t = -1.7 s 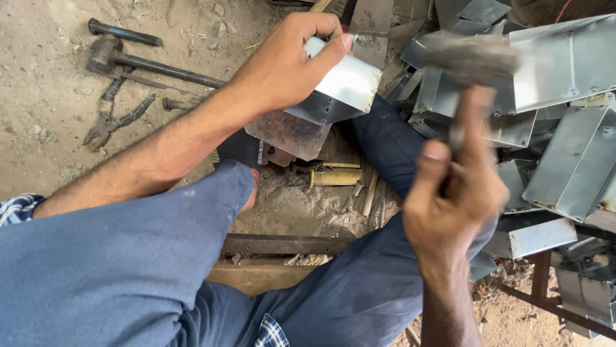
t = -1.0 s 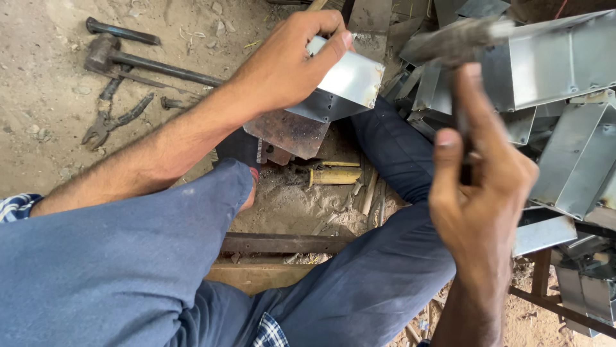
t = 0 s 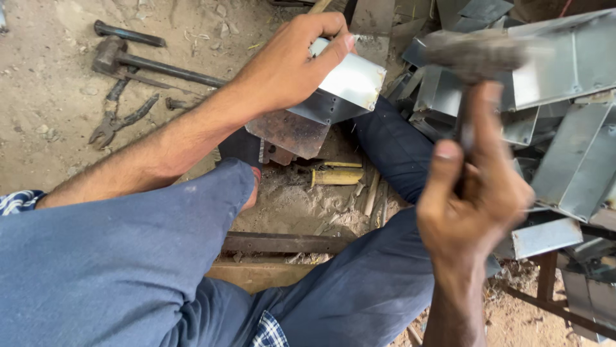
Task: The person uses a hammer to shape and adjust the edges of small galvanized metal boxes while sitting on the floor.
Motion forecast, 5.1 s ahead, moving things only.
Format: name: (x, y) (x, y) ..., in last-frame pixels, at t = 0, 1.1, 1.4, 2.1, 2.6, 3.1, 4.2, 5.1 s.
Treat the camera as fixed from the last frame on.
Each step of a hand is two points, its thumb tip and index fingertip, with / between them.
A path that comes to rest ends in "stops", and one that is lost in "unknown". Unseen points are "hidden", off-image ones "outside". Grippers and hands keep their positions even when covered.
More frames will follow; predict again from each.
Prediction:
ball-peen hammer: (475, 71) (580, 68) (424, 66) (467, 92) (412, 86) (408, 61) (429, 56) (418, 76)
small galvanized metal box: (339, 83) (339, 87) (339, 86) (344, 85) (345, 84) (330, 59) stops
left hand: (349, 43)/(340, 50) (352, 49)/(341, 55) (353, 46)/(340, 51) (355, 45)/(343, 51) (344, 52)/(357, 43) (328, 34)/(338, 1) (330, 32)/(339, 4) (336, 38)/(337, 4)
right hand: (453, 139)/(495, 96) (492, 144)/(553, 106) (424, 136)/(441, 90) (456, 148)/(494, 102) (412, 138)/(421, 90) (414, 128)/(427, 77) (417, 116)/(436, 68) (413, 137)/(435, 100)

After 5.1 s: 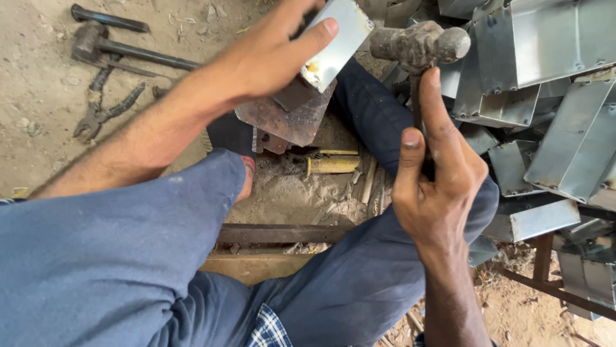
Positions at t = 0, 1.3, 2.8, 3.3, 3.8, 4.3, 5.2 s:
ball-peen hammer: (418, 62) (419, 57) (390, 65) (385, 69) (530, 234) (482, 201) (487, 29)
left hand: (331, 26)/outside (327, 29)/outside (331, 24)/outside (328, 24)/outside (323, 20)/outside (331, 10)/(332, 3) (327, 23)/outside
right hand: (414, 126)/(436, 86) (410, 127)/(422, 79) (401, 123)/(420, 77) (392, 126)/(407, 85) (467, 200)/(489, 173) (440, 179)/(436, 172) (444, 102)/(438, 103)

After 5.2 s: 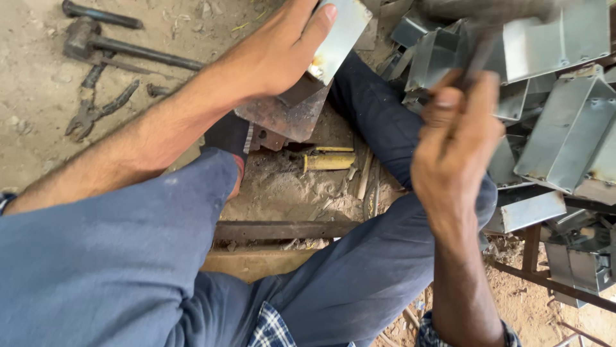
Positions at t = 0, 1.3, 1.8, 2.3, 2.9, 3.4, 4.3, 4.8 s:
ball-peen hammer: (487, 24) (371, 65) (348, 120) (403, 107) (498, 85) (409, 101) (426, 70) (437, 80)
small galvanized metal box: (331, 46) hidden hidden hidden (342, 57) (352, 61) (347, 61) (345, 58)
right hand: (445, 96)/(438, 99) (331, 145)/(374, 91) (330, 149)/(342, 107) (354, 124)/(363, 85) (485, 141)/(520, 104) (418, 154)/(430, 115) (417, 123)/(436, 87) (415, 133)/(441, 93)

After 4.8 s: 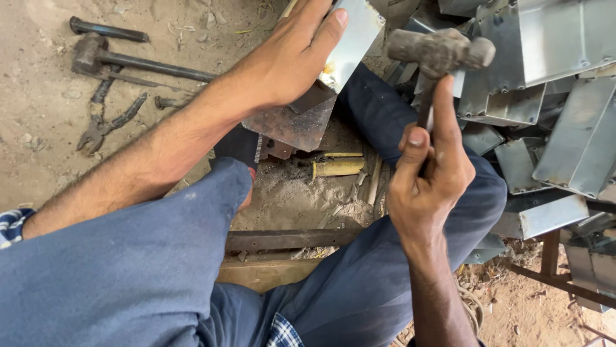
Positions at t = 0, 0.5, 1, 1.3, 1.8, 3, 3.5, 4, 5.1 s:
ball-peen hammer: (437, 66) (428, 45) (410, 66) (398, 48) (429, 20) (463, 11) (409, 12) (413, 37) (418, 136)
small galvanized metal box: (342, 48) (342, 46) (341, 44) (341, 46) (344, 48) (346, 45) (344, 45) (341, 38) (323, 83)
left hand: (340, 19)/outside (338, 14)/(338, 8) (338, 11)/outside (338, 15)/outside (338, 22)/outside (340, 19)/outside (338, 17)/outside (340, 16)/outside (300, 108)/(305, 70)
right hand: (416, 122)/(442, 79) (415, 108)/(436, 64) (405, 123)/(419, 83) (419, 105)/(437, 66) (434, 88)/(452, 39) (435, 79)/(454, 38) (421, 80)/(435, 33) (404, 97)/(423, 53) (415, 180)/(431, 145)

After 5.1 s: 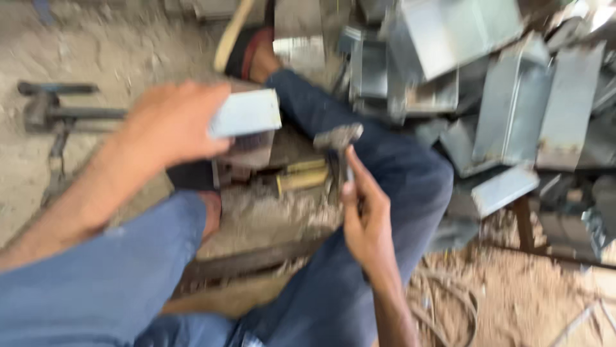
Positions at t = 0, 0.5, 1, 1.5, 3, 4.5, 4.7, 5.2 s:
ball-peen hammer: (340, 146) (322, 108) (289, 104) (278, 98) (289, 156) (304, 76) (268, 75) (251, 84)
small galvanized metal box: (243, 118) (249, 115) (245, 116) (245, 120) (197, 102) (223, 118) (227, 114) (221, 127)
left hand: (227, 146)/(222, 110) (228, 141)/(230, 103) (223, 148)/(227, 109) (221, 149)/(222, 113) (192, 88)/(203, 93) (222, 114)/(219, 87) (226, 113)/(216, 95) (226, 118)/(224, 105)
right hand: (347, 186)/(354, 151) (332, 155)/(335, 110) (319, 153)/(311, 103) (307, 144)/(296, 96) (312, 182)/(293, 164) (319, 130)/(319, 88) (300, 117)/(284, 78) (296, 123)/(266, 81)

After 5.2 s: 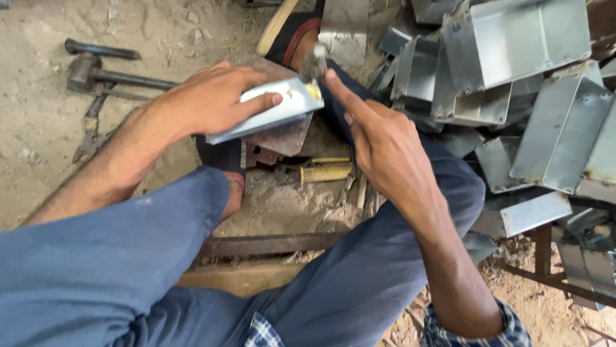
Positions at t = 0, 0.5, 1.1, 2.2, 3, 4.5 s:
ball-peen hammer: (316, 69) (342, 55) (333, 68) (344, 91) (381, 64) (353, 158)
small galvanized metal box: (268, 110) (272, 107) (267, 104) (273, 101) (281, 96) (284, 90)
left hand: (276, 101)/(273, 87) (280, 92)/(273, 76) (271, 83)/(271, 69) (273, 83)/(265, 41) (283, 77)/(274, 26) (285, 74)/(277, 28)
right hand: (353, 119)/(334, 69) (360, 108)/(355, 60) (354, 118)/(352, 73) (355, 135)/(366, 91) (374, 127)/(396, 80) (346, 199)/(359, 168)

